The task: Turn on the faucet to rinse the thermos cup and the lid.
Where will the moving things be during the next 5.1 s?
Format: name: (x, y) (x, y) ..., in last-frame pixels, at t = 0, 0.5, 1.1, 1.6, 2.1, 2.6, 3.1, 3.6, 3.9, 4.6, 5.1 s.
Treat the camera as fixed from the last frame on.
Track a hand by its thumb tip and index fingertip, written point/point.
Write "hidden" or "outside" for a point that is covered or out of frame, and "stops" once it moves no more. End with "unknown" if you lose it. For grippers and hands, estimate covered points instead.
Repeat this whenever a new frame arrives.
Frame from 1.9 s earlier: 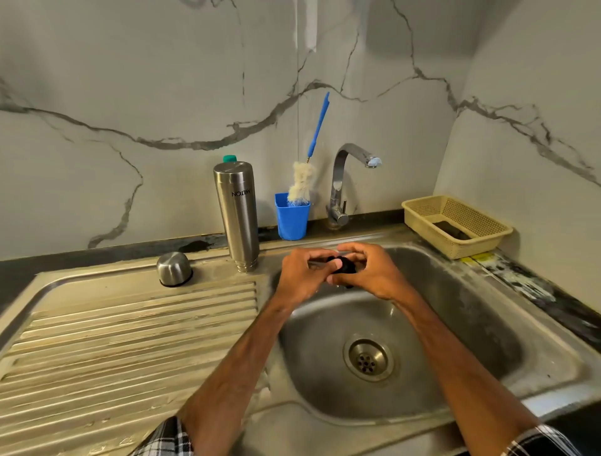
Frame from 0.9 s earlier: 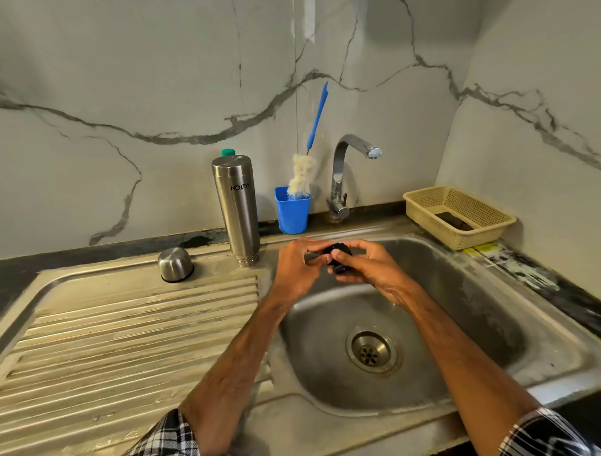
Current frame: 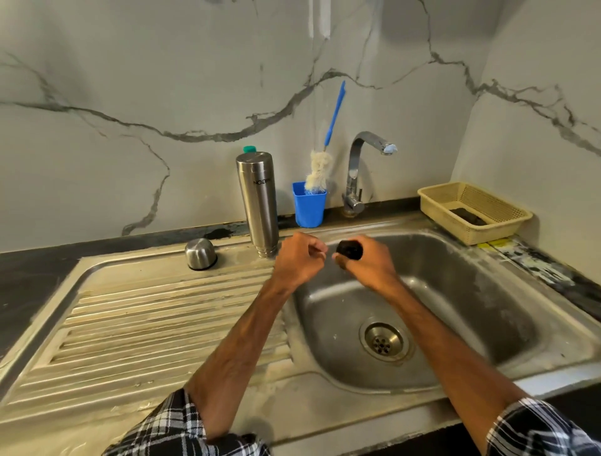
black thermos stopper lid: (349, 250) (269, 259) (234, 244) stops
small steel thermos cup: (200, 254) (200, 254) (198, 252) (202, 255) (311, 230) (372, 239) (371, 242) (371, 240) (375, 236) (374, 237) (367, 237)
left hand: (318, 256)/(325, 250) (220, 263)/(227, 260) (204, 256)/(193, 234) (215, 263)/(204, 240) (326, 248)/(302, 222) (357, 208)/(347, 196) (363, 199)/(363, 189) (351, 196)/(354, 200) (346, 208)/(348, 215) (350, 251)/(351, 245) (370, 247)/(359, 229)
right hand: (333, 261)/(342, 253) (250, 271)/(255, 251) (224, 249)/(223, 241) (216, 248)/(223, 248) (311, 220)/(307, 226) (355, 247)/(373, 230) (356, 250)/(373, 234) (357, 248)/(374, 232) (359, 246)/(378, 227) (357, 250)/(371, 233) (367, 233)/(367, 236)

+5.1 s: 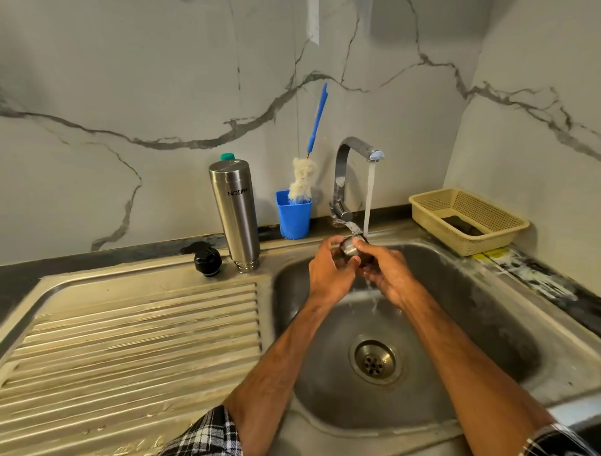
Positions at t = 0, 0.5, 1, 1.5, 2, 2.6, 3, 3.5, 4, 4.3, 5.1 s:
small steel thermos cup: (354, 250) (367, 246) (364, 243) (371, 240) (370, 244) (377, 239) (365, 230) (363, 245) (366, 248) (359, 255) (360, 259)
left hand: (357, 260)/(345, 241) (367, 250)/(362, 237) (358, 234)/(360, 222) (388, 230)/(383, 231) (363, 231)/(364, 231) (375, 222)/(379, 224) (378, 230)/(364, 217) (357, 246)/(359, 235) (342, 268)/(343, 266) (346, 266)/(347, 262) (331, 267)/(337, 251)
right hand: (354, 246)/(354, 248) (371, 249)/(359, 245) (365, 242)/(356, 237) (384, 237)/(358, 234) (356, 253)/(367, 229) (381, 235)/(375, 236) (380, 232)/(355, 240) (367, 237)/(364, 234) (348, 253)/(368, 235) (357, 244)/(358, 248) (345, 267)/(359, 247)

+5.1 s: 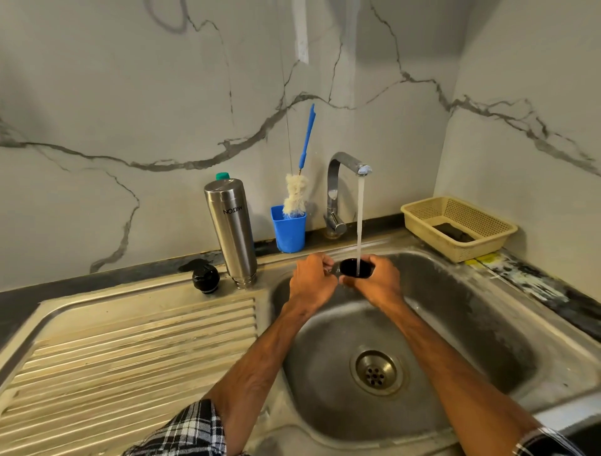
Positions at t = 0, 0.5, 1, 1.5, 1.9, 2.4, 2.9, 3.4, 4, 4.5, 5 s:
small steel thermos cup: (355, 270) (360, 266) (361, 265) (358, 262) (348, 268) (330, 274) (345, 210) (327, 314) (258, 298) (169, 304) (175, 287)
left hand: (328, 278)/(333, 263) (328, 279)/(334, 263) (338, 247)/(337, 216) (335, 256)/(342, 232) (355, 292)/(347, 255) (341, 292)/(337, 264) (286, 297)/(288, 278) (281, 296)/(285, 280) (272, 329)/(261, 281) (187, 321)/(163, 294) (186, 301)/(168, 279)
right hand: (341, 278)/(354, 258) (343, 275)/(358, 258) (345, 274)/(360, 259) (343, 270)/(358, 254) (360, 259)/(344, 269) (313, 281)/(323, 266) (319, 216)/(350, 191) (311, 315)/(328, 297) (240, 309)/(256, 303) (227, 302)/(227, 301) (245, 296)/(244, 293)

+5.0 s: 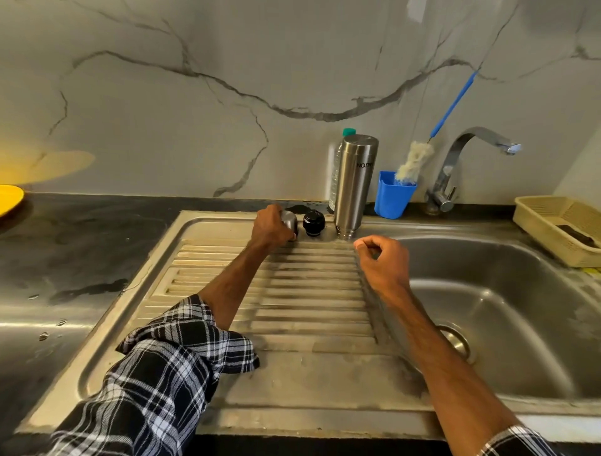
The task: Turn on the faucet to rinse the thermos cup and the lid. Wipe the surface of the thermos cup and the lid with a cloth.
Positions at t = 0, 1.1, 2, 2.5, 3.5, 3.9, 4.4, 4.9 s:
dark green cloth: (578, 235) hidden (600, 209) (508, 230) (393, 242) (385, 263) (397, 245) (411, 243)
left hand: (296, 238)/(282, 216) (501, 251)/(506, 233) (558, 260)/(573, 229) (476, 216)/(476, 212) (386, 212)/(376, 234) (400, 231)/(399, 233) (347, 199)/(342, 190) (376, 200)/(347, 183)
right hand: (357, 245)/(356, 242) (577, 231)/(566, 220) (600, 214)/outside (513, 229)/(505, 231) (400, 239)/(397, 230) (380, 257)/(376, 248) (398, 231)/(395, 234) (412, 234)/(415, 229)

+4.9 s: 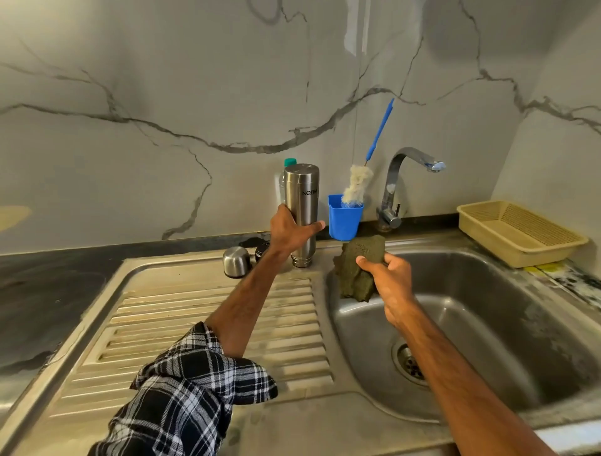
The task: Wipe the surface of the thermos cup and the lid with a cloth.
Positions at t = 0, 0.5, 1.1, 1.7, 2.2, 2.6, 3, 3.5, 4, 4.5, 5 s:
steel thermos bottle: (301, 213) (328, 251) (324, 278) (315, 249) (289, 219) (310, 254) (304, 257) (304, 252) (306, 244) (322, 265) (335, 275)
dark green cloth: (359, 267) (380, 261) (378, 262) (379, 267) (351, 281) (349, 267) (334, 286) (325, 280) (313, 289) (335, 265) (351, 246)
left hand: (323, 226)/(294, 212) (335, 230)/(329, 246) (329, 264)/(329, 240) (286, 248)/(312, 245) (305, 227)/(298, 221) (301, 239)/(307, 247) (306, 244)/(308, 247) (299, 237)/(311, 245) (301, 238)/(310, 250) (314, 252)/(327, 253) (327, 263)/(341, 261)
right hand: (359, 258)/(362, 251) (380, 254)/(385, 243) (374, 251)/(376, 239) (381, 257)/(364, 247) (356, 266)/(345, 259) (354, 273)/(348, 245) (350, 294)/(330, 258) (340, 300)/(316, 270) (331, 309)/(298, 293) (355, 279)/(331, 248) (369, 267)/(353, 232)

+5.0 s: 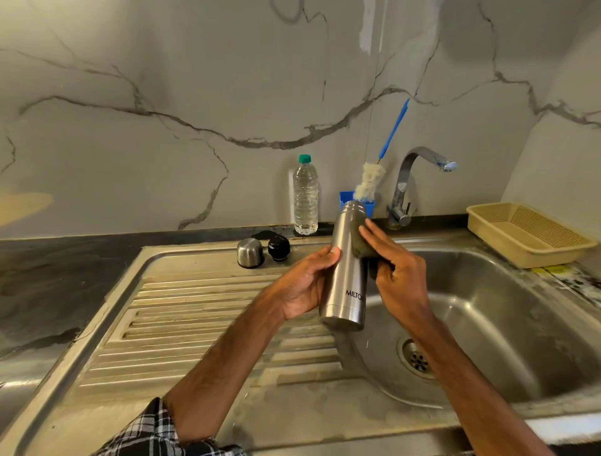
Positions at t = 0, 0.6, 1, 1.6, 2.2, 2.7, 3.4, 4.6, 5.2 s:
steel thermos bottle: (347, 267) (355, 288) (354, 292) (357, 285) (356, 296) (354, 287) (347, 276) (332, 256) (334, 249)
dark green cloth: (363, 240) (375, 242) (380, 239) (388, 255) (388, 243) (379, 237) (363, 258) (361, 293) (366, 291)
left hand: (340, 255)/(352, 254) (356, 269)/(367, 266) (355, 274)/(368, 273) (358, 263)/(365, 272) (359, 272)/(363, 278) (352, 262)/(359, 275) (340, 252)/(346, 261) (324, 236)/(329, 248) (333, 244)/(335, 247)
right hand: (379, 261)/(366, 227) (395, 257)/(374, 226) (403, 256)/(381, 221) (393, 254)/(392, 227) (400, 254)/(388, 218) (392, 256)/(382, 215) (384, 281)/(359, 240) (367, 305)/(365, 266) (381, 298)/(362, 262)

